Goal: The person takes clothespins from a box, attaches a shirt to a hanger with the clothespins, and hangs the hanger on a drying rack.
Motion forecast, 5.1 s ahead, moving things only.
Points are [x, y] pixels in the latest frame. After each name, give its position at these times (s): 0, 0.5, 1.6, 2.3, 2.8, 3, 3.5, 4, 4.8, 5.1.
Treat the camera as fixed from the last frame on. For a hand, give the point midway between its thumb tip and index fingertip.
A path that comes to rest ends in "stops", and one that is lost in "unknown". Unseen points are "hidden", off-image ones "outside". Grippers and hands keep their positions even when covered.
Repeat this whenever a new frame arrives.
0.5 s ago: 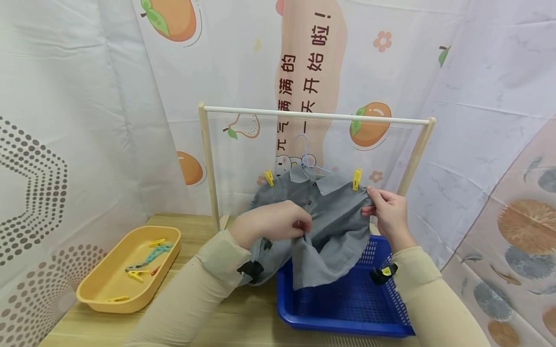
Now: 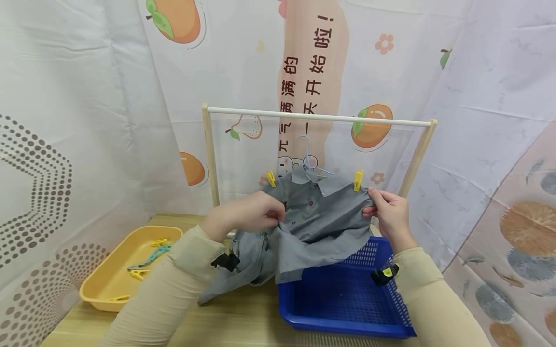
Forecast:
left hand: [276, 225] [250, 218] [223, 230] [229, 253] [228, 253] [225, 249] [220, 229] [213, 205] [203, 173] [203, 170]

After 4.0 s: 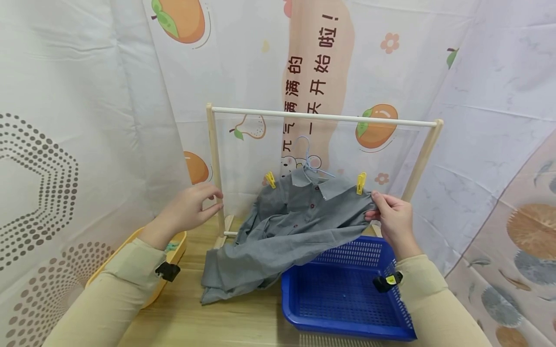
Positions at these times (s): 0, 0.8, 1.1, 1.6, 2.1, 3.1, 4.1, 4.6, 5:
grey shirt pinned to a blue hanger: [299, 224] [298, 223] [298, 222] [298, 222] [297, 220] [300, 215] [289, 203] [278, 204] [273, 211]
left hand: [217, 204] [207, 173] [207, 169] [208, 164] [209, 167] stops
right hand: [371, 195] [371, 195] [371, 195] [372, 195] [373, 193] [386, 186] [360, 157] [339, 159] [329, 168]

